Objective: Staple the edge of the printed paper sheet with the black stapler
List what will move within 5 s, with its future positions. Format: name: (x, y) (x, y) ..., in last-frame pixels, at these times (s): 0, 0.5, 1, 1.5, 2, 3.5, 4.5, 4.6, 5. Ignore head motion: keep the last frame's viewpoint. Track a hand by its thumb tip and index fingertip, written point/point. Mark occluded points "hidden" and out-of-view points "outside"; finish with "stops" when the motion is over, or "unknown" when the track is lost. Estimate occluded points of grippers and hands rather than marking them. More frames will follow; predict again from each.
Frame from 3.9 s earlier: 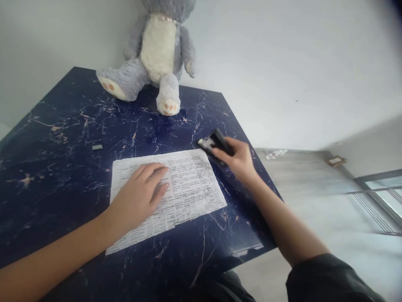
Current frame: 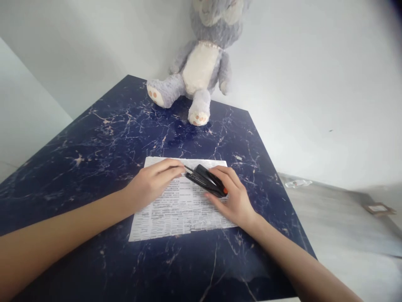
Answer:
black stapler: (207, 180) (206, 184) (206, 185) (206, 185) (206, 184) (205, 183) (195, 207) (195, 208) (198, 206)
left hand: (172, 173)/(185, 173) (183, 178)/(188, 175) (184, 175)/(188, 175) (184, 174)/(188, 177) (175, 165)/(185, 170) (183, 176)/(186, 167) (187, 216)/(196, 194) (188, 215)/(196, 197) (187, 197)/(193, 183)
right hand: (211, 190)/(210, 172) (209, 192)/(205, 175) (209, 192)/(205, 176) (209, 192)/(205, 176) (209, 192)/(205, 175) (210, 192)/(205, 176) (209, 218)/(196, 212) (206, 223)/(193, 216) (205, 215)/(195, 200)

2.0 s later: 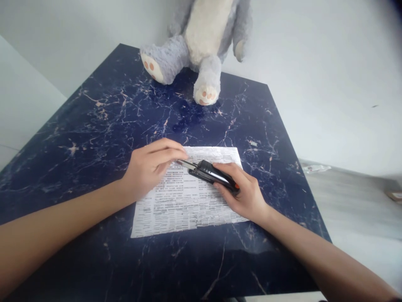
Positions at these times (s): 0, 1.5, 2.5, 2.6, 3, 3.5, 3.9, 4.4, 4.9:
black stapler: (214, 176) (214, 176) (202, 207) (201, 208) (205, 205) (224, 199) (224, 203) (224, 204) (259, 192)
printed paper sheet: (192, 190) (192, 190) (192, 190) (192, 190) (192, 190) (192, 190) (192, 190) (192, 190) (237, 177)
left hand: (177, 154)/(189, 160) (188, 165)/(191, 155) (192, 212)/(203, 187) (193, 211)/(203, 190) (192, 191)/(199, 174) (185, 163)/(194, 149) (181, 161)/(190, 156) (180, 160)/(188, 158) (180, 157)/(190, 151)
right hand: (218, 183)/(213, 165) (219, 184)/(213, 166) (217, 214)/(203, 210) (214, 218)/(199, 214) (213, 210)/(201, 196) (227, 202)/(220, 193) (224, 204)/(218, 195) (224, 206)/(219, 199) (255, 202)/(260, 194)

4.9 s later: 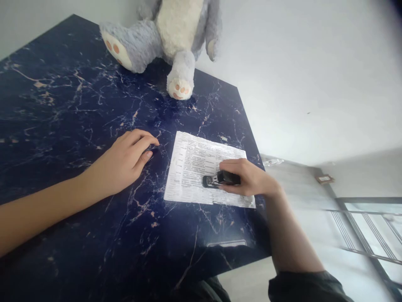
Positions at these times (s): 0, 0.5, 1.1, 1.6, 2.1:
black stapler: (222, 180) (207, 196) (207, 196) (207, 196) (185, 224)
printed paper sheet: (207, 169) (198, 178) (156, 185) (166, 206) (166, 206)
left hand: (151, 153)/(162, 146) (129, 149)/(147, 152) (113, 158)/(130, 157) (160, 162)/(171, 150) (156, 167)/(169, 157)
right hand: (223, 192)/(227, 184) (200, 152)/(197, 134) (163, 156)/(154, 131) (176, 172)/(172, 150) (192, 233)/(184, 215)

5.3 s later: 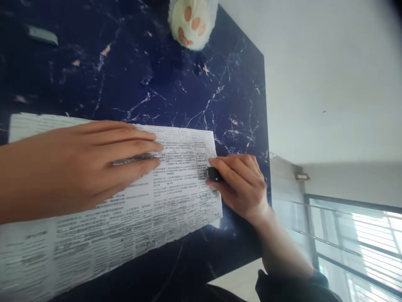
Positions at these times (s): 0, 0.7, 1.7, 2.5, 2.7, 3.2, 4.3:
printed paper sheet: (122, 197) (122, 197) outside (183, 149) (100, 205) (90, 219) (90, 219)
left hand: (143, 169)/(159, 156) (130, 159)/(144, 161) unknown
right hand: (213, 177)/(208, 162) (214, 185)/(223, 172) outside (197, 120)/(193, 97) (144, 131)/(137, 99) (120, 136)/(117, 102) (142, 133)/(148, 96)

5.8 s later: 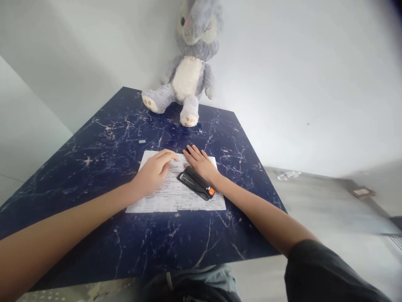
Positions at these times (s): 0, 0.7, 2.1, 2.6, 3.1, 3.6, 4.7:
black stapler: (196, 183) (195, 180) (191, 171) (193, 173) stops
left hand: (170, 160)/(178, 162) (155, 140)/(169, 148) (176, 173)/(178, 171) (183, 183)/(189, 177) (140, 146)/(146, 146) (167, 152)/(171, 151) (170, 174)/(178, 174)
right hand: (183, 164)/(181, 151) (208, 192)/(200, 172) (197, 183)/(195, 174) (203, 187)/(196, 190) (226, 151)/(228, 154) (211, 167)/(210, 162) (198, 180)/(194, 168)

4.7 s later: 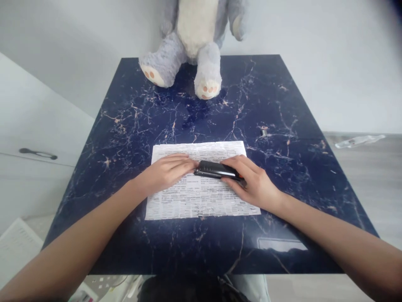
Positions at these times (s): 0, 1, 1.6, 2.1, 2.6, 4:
black stapler: (219, 171) (226, 171) (215, 179) (258, 181) (258, 181) (255, 131)
printed paper sheet: (201, 182) (201, 182) (201, 182) (201, 182) (173, 209) (195, 193)
left hand: (190, 173)/(199, 172) (184, 174)/(201, 171) (197, 176)/(198, 174) (164, 137)/(170, 149) (45, 100)/(62, 125) (190, 157)/(196, 161)
right hand: (226, 179)/(219, 165) (235, 174)/(230, 166) (225, 187)/(222, 177) (280, 172)/(262, 161) (176, 162)/(169, 143) (253, 145)/(255, 137)

